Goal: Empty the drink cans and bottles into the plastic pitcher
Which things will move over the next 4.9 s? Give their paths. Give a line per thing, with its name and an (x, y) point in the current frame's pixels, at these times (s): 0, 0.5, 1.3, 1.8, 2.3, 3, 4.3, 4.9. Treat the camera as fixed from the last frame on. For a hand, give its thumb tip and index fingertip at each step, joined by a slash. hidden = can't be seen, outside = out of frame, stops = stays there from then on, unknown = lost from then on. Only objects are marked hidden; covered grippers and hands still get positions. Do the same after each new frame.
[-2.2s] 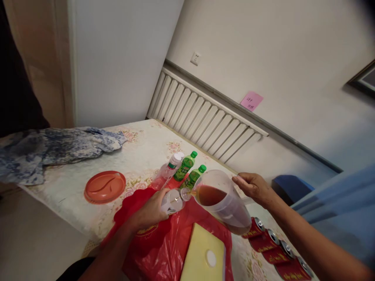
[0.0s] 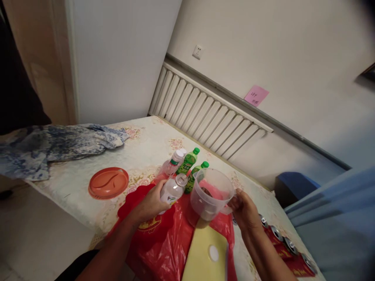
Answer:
clear bottle with white and yellow label: (171, 192) (169, 189) (187, 258) outside outside outside outside outside
white bottle cap: (213, 253) (213, 253) (213, 253) (220, 248) outside outside (279, 273) (304, 274)
left hand: (167, 204)/(173, 182) (167, 202)/(169, 178) outside/(184, 236) outside/(216, 273) outside outside outside/(246, 274) (219, 258)/(215, 257)
right hand: (237, 188)/(240, 201) (227, 196)/(227, 207) (229, 214)/(225, 208) (225, 256)/(219, 249) outside outside outside outside

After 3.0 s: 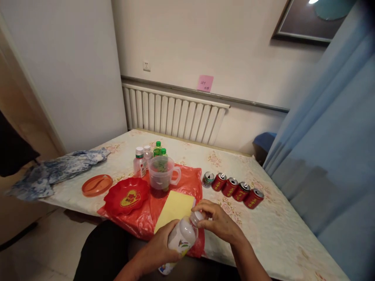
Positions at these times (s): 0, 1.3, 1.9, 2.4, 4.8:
clear bottle with white and yellow label: (179, 243) (210, 221) (239, 209) (257, 206) (270, 203)
white bottle cap: (198, 215) (217, 201) (247, 200) (263, 199) (279, 195)
left hand: (178, 257)/(187, 225) (193, 224)/(193, 209) (182, 209)/(182, 211) (183, 209)/(182, 208) unknown
right hand: (194, 222)/(190, 214) (206, 224)/(208, 211) (237, 214)/(242, 207) (252, 209)/(263, 207) (258, 209)/(266, 210)

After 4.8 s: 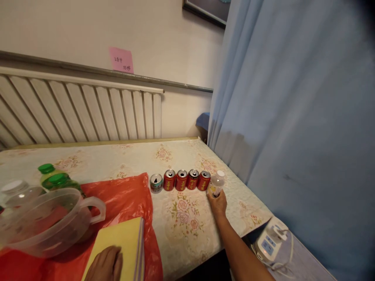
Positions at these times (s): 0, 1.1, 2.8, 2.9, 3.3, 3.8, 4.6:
green tea bottle: (68, 191) (68, 191) (68, 191) (68, 191) (67, 202) (108, 184) (139, 254)
green bottle cap: (59, 180) (59, 180) (59, 180) (59, 180) (63, 188) (118, 172) (164, 238)

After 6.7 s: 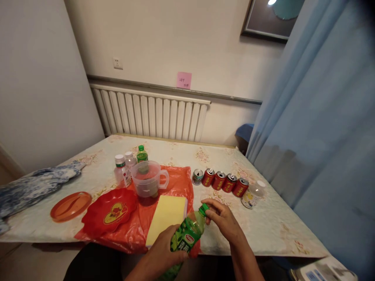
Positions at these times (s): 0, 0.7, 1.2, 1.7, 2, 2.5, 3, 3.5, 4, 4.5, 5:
green tea bottle: (185, 239) (181, 240) (173, 236) (159, 233) (154, 232) (150, 233) (150, 236) (156, 235) (160, 234) (160, 239) (161, 239)
green bottle cap: (204, 208) (200, 207) (194, 204) (176, 203) (172, 204) (170, 204) (171, 208) stops
left hand: (184, 255)/(187, 231) (184, 254)/(187, 229) (177, 244)/(177, 225) (163, 240)/(163, 225) (158, 239)/(158, 224) (154, 240)/(154, 225) (154, 245)/(155, 226) (161, 244)/(160, 225) (161, 249)/(160, 225) (162, 242)/(163, 227) (162, 240)/(167, 230)
right hand: (205, 210)/(200, 204) (203, 209)/(200, 202) (197, 207)/(196, 199) (180, 205)/(182, 200) (174, 206)/(176, 200) (174, 208)/(172, 202) (175, 209)/(175, 201) (165, 232)/(168, 212) (160, 234)/(164, 216) (165, 229)/(166, 215) (165, 231)/(167, 216)

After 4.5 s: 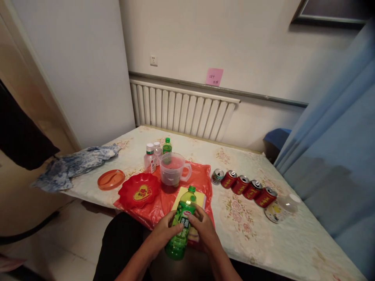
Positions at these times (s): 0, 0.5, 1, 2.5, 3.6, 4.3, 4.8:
left hand: (185, 226)/(185, 214) (186, 224)/(189, 217) (186, 231)/(187, 219) (187, 232)/(188, 219) (187, 218)/(186, 216) (186, 213)/(187, 210) (184, 213)/(187, 208)
right hand: (188, 215)/(188, 204) (189, 217)/(189, 205) (189, 218)/(189, 206) (189, 224)/(191, 206) (185, 229)/(190, 207) (183, 233)/(190, 208) (184, 232)/(190, 208)

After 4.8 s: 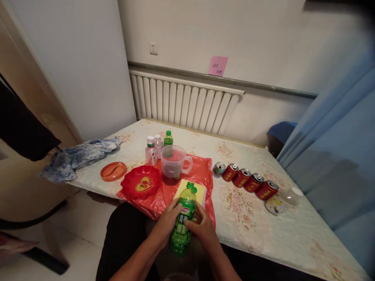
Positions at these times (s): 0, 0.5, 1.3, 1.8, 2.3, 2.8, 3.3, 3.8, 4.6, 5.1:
green tea bottle: (183, 219) (185, 219) (187, 220) (189, 220) (188, 220) (190, 215) stops
left hand: (185, 204)/(188, 199) (187, 216)/(187, 197) (188, 223)/(188, 202) (188, 225)/(188, 203) (188, 226)/(188, 204) (189, 224)/(187, 198) (190, 228)/(189, 198) stops
right hand: (185, 222)/(191, 199) (188, 221)/(191, 200) (194, 208)/(190, 202) (194, 211)/(190, 209) (196, 211)/(190, 208) (192, 218)/(194, 199) (192, 219)/(195, 199) (194, 217)/(194, 199) (201, 214)/(195, 204) (197, 213)/(194, 201)

